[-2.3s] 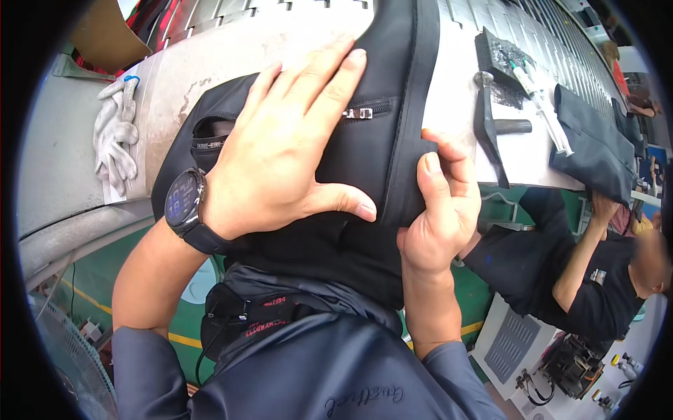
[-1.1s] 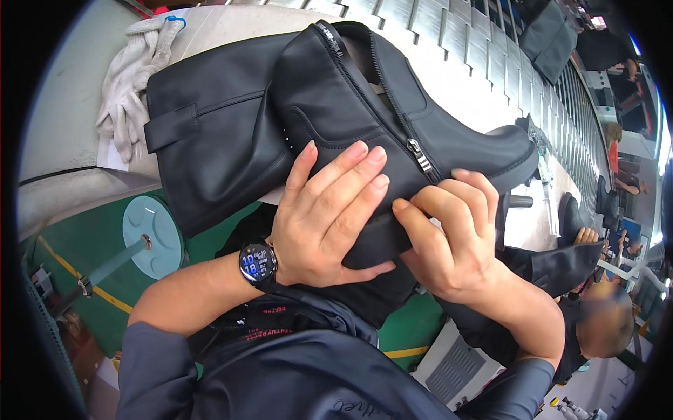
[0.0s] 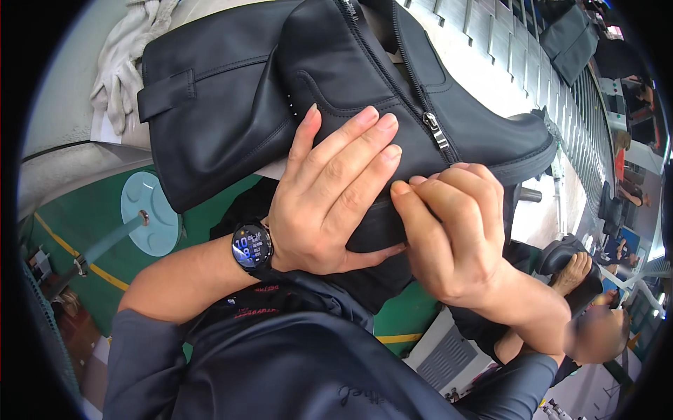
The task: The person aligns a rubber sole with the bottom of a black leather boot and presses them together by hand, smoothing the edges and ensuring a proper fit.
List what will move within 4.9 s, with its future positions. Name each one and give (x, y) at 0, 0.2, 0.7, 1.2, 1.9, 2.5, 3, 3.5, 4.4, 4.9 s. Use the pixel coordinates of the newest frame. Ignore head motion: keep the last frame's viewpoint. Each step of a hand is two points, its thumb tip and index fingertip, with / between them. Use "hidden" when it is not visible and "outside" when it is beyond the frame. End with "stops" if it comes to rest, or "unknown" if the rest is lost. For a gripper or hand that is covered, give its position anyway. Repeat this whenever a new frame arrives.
black leather boot with zipper: (336, 94) (333, 94) (329, 94) (343, 102) (341, 107) (342, 107) (353, 102) (382, 157) (368, 139) (353, 118)
left hand: (396, 230)/(394, 139) (397, 233)/(396, 141) (401, 233)/(400, 145) (397, 238)/(391, 151) (375, 253)/(402, 206) (456, 222)/(498, 90) (442, 220)/(481, 84) (420, 211)/(461, 122) (440, 215)/(433, 104) (452, 180)/(432, 97)
right hand: (408, 206)/(404, 179) (407, 216)/(406, 195) (414, 218)/(413, 201) (447, 205)/(459, 174) (443, 206)/(464, 179) (457, 204)/(482, 167) (461, 199)/(490, 171) (500, 199)/(454, 181) (567, 150)/(551, 131) (513, 44)/(488, 56)

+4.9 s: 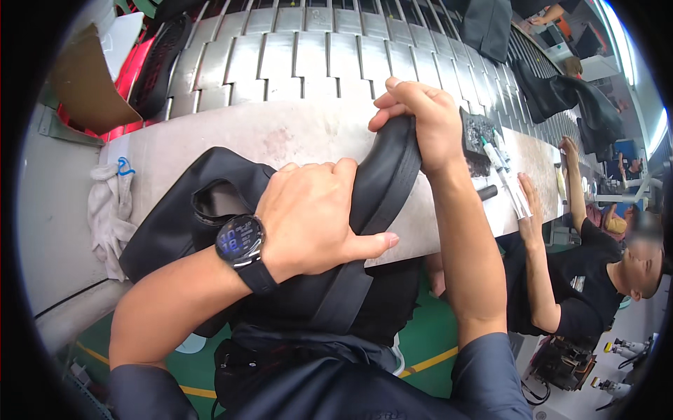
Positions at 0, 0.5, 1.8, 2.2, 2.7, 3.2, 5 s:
black leather boot with zipper: (284, 226) (247, 270) (370, 132) (378, 105) (486, 129) (330, 257) (284, 368)
left hand: (383, 238)/(343, 172) (315, 316)/(310, 238) (470, 123)/(444, 3) (520, 109)/(475, 4) (536, 108)/outside (269, 324)/(277, 250) (327, 288)/(283, 156)
right hand: (391, 78)/(378, 103) (340, 327)/(374, 277) (592, 74)/(541, 39) (582, 65)/(540, 55) (510, 281)/(563, 196) (395, 322)/(381, 258) (323, 322)/(350, 297)

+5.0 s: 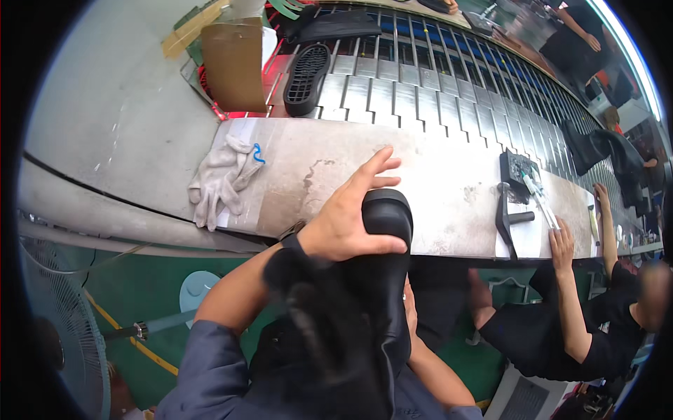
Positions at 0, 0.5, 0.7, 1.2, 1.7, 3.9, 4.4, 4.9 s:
black leather boot with zipper: (352, 310) (373, 304) (390, 291) (429, 271) (366, 226) (494, 72) stops
left hand: (400, 250)/(390, 146) (381, 245)/(396, 186) (385, 239)/(397, 189) (391, 230)/(408, 207) (358, 179)/(358, 166) (338, 213)/(325, 221) stops
right hand: (379, 308)/(410, 279) (379, 303)/(400, 279) (382, 301)/(396, 283) (377, 307)/(390, 285) (412, 313)/(428, 255) unknown

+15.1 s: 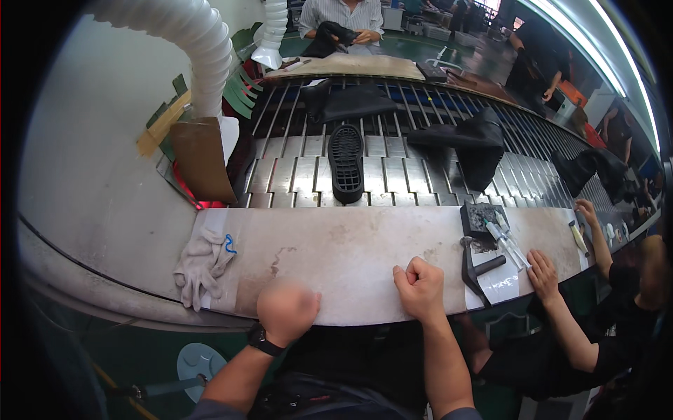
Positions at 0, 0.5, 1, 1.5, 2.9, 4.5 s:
black rubber sole: (242, 163) (242, 163) (242, 163) (242, 163) (239, 159) (275, 302)
right hand: (397, 266)/(413, 280) (394, 265)/(412, 280) (392, 265)/(408, 280) (383, 264)/(397, 278) (373, 266)/(390, 281) (291, 312)/(312, 244)

